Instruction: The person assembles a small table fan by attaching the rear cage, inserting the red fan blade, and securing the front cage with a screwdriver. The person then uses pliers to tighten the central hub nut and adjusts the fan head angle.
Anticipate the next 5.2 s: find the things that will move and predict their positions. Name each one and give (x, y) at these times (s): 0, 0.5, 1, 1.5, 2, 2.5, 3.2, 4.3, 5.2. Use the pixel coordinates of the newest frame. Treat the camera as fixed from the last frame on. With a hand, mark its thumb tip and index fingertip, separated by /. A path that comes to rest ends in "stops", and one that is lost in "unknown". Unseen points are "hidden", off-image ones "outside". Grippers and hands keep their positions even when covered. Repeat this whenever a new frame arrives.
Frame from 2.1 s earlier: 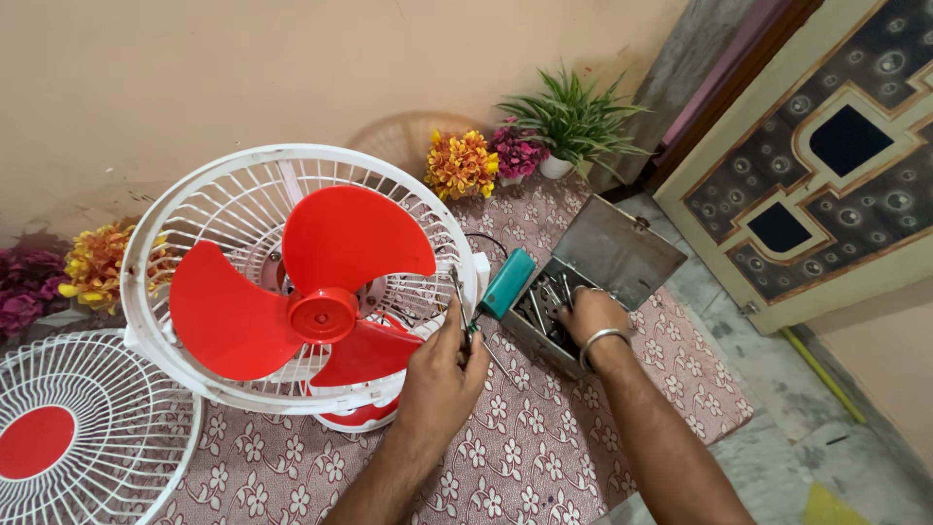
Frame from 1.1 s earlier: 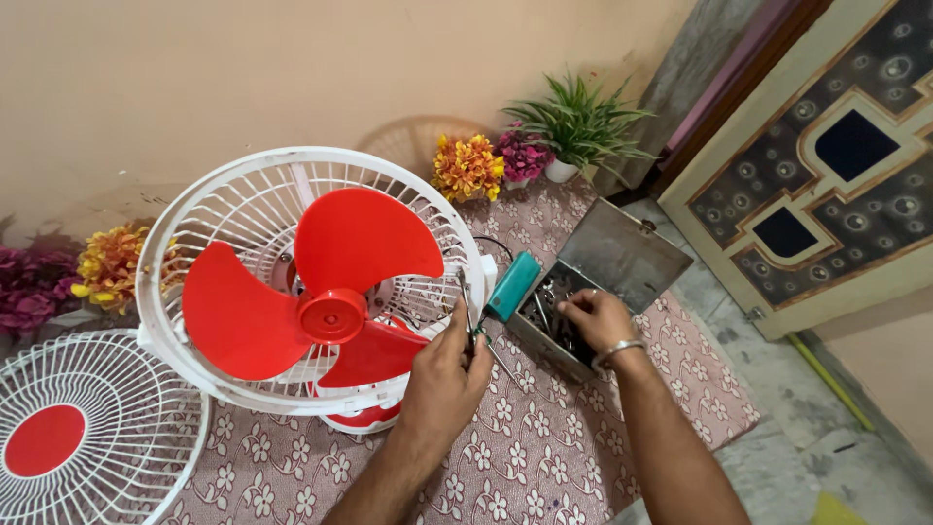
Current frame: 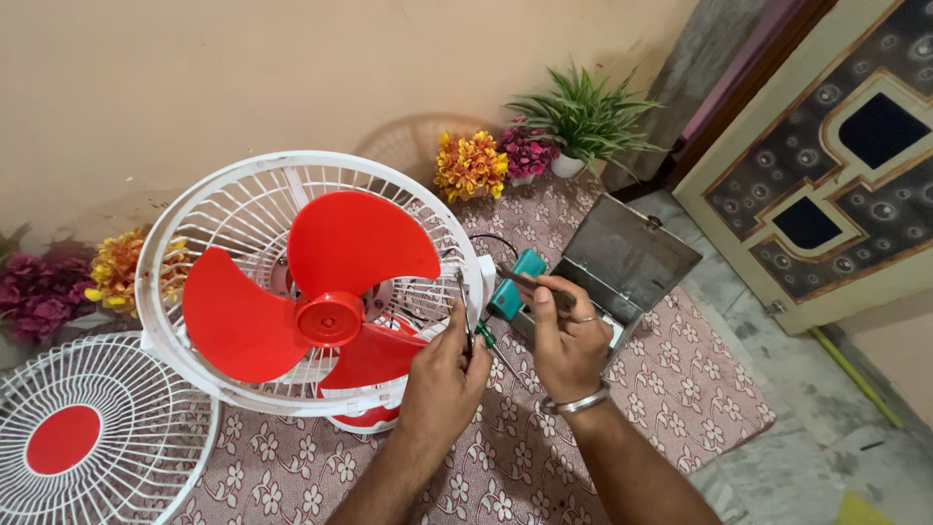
short rusty flat spanner: (528, 284) (511, 291) (504, 298) (503, 297) (551, 280) (505, 277) (583, 315) hidden hidden
right hand: (542, 294)/(543, 278) (516, 309)/(521, 297) (502, 324)/(508, 305) (507, 330)/(510, 305) (550, 281)/(537, 279) (508, 295)/(503, 266) (575, 320)/(576, 312) (608, 297)/(601, 289) (592, 313)/(590, 299)

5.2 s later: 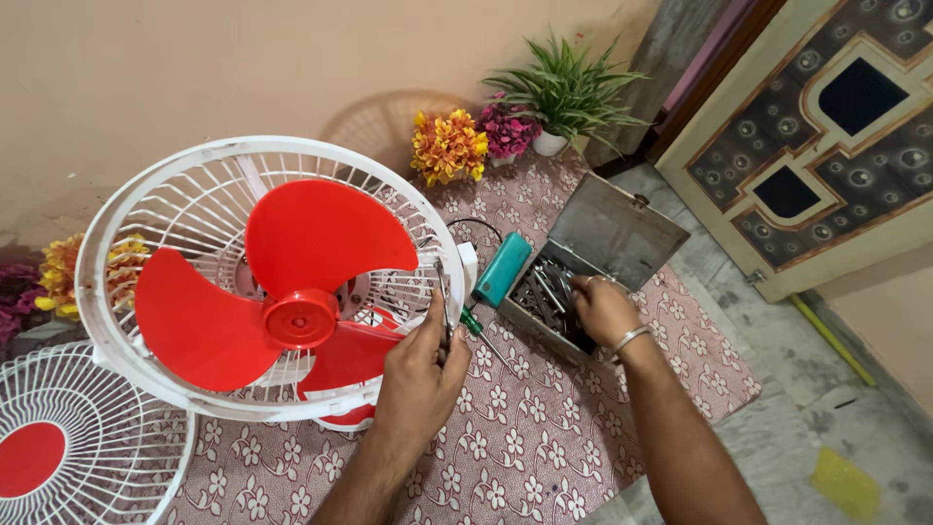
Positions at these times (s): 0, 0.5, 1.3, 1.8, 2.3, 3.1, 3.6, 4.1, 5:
dark flat slotted spanner: hidden hidden (557, 293) (568, 310) (535, 294) (514, 288) (513, 294) (504, 285) (486, 282)
right hand: (575, 295)/(572, 280) (558, 306)/(543, 276) (554, 300)/(550, 286) (579, 276)/(575, 263) (530, 304)/(539, 273) (497, 296)/(518, 274) (527, 283)/(525, 256) (516, 285)/(509, 265) (494, 296)/(489, 274)

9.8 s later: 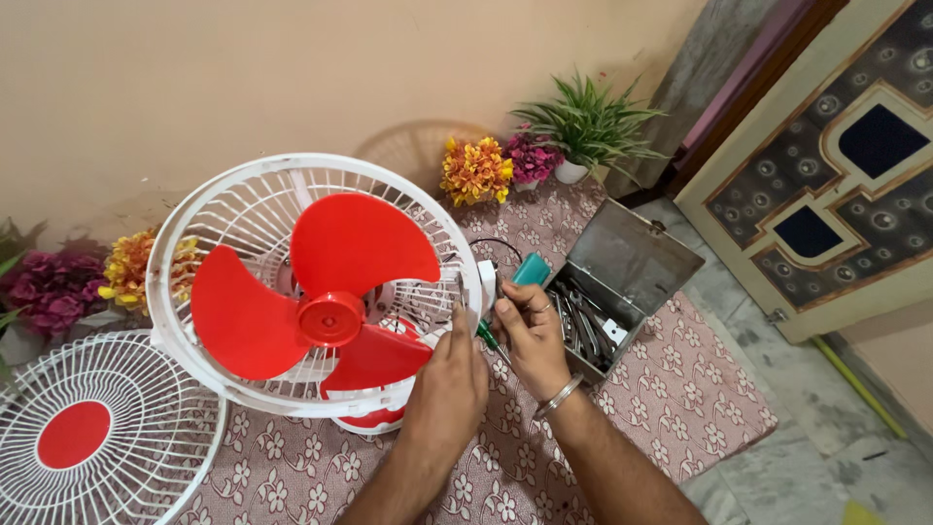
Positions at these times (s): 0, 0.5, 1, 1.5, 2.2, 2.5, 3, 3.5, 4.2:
white table fan with red blades: (331, 318) (319, 245) (322, 239) (312, 324) (312, 326) (315, 331) stops
slim metal pliers: (464, 296) (441, 294) (439, 302) (444, 329) (443, 305) (440, 300) hidden hidden (445, 302)
dark flat slotted spanner: (500, 293) (478, 304) (484, 313) (493, 306) stops
left hand: (478, 349)/(456, 309) (441, 325)/(432, 314) (432, 340)/(426, 309) (432, 359)/(427, 331) (440, 326)/(439, 296) (434, 318)/(432, 293) (453, 266)/(443, 263) (448, 257)/(442, 255) (453, 313)/(444, 292)
right hand: (503, 303)/(502, 295) (474, 321)/(482, 303) (455, 327)/(481, 301) (479, 317)/(497, 306) (477, 318)/(492, 304) (481, 323)/(495, 308) stops

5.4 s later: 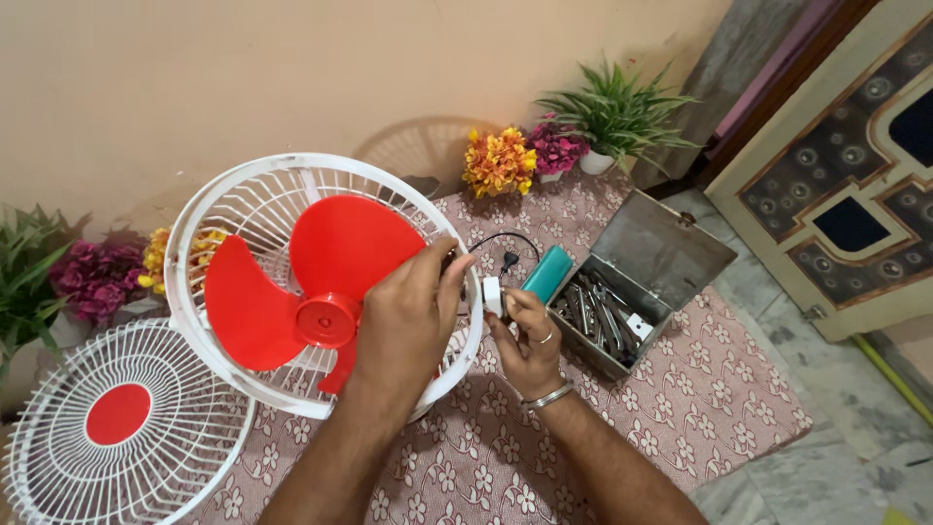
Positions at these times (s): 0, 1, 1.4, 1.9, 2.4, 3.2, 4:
slim metal pliers: (452, 260) (467, 260) (462, 263) (467, 268) (475, 264) hidden (462, 265)
dark flat slotted spanner: (506, 306) (553, 311) (604, 316) hidden hidden hidden hidden
wide flat multi-hole spanner: hidden hidden hidden hidden hidden (578, 283) (508, 295)
right hand: (491, 320)/(508, 308) (550, 318)/(550, 305) (603, 317)/(600, 299) (568, 319)/(564, 304) (561, 326)/(572, 305) (556, 294)/(584, 252) (504, 316)/(516, 276)

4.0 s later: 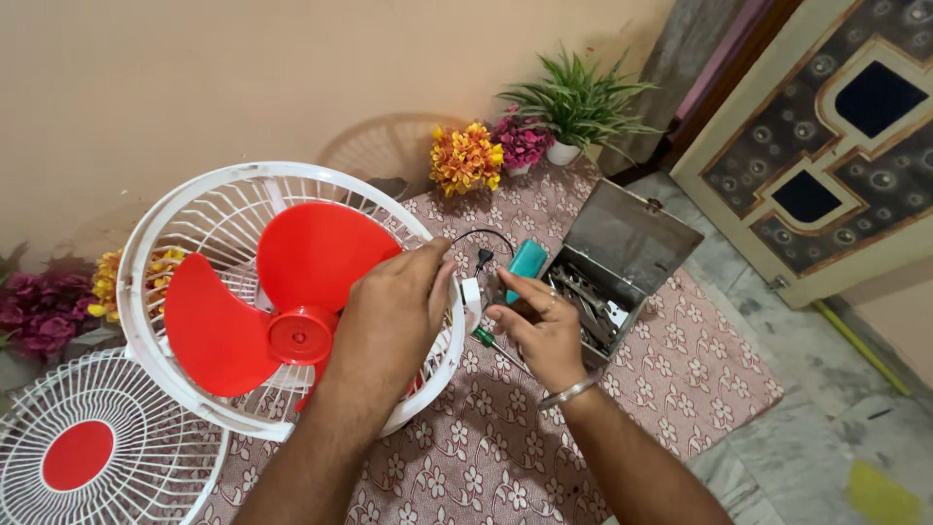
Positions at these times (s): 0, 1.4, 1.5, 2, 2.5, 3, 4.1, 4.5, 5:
wide flat multi-hole spanner: (493, 292) (493, 318) (490, 315) (480, 314) (481, 315) (485, 317) (505, 306) stops
left hand: (452, 268)/(446, 245) (462, 280)/(457, 258) (461, 280)/(457, 258) (471, 274)/(450, 249) (467, 273)/(450, 251) (467, 273)/(452, 249) stops
right hand: (490, 313)/(499, 273) (492, 319)/(489, 297) (492, 317)/(489, 292) (476, 319)/(477, 285) (478, 320)/(479, 284) (482, 315)/(481, 293) (495, 317)/(515, 268) stops

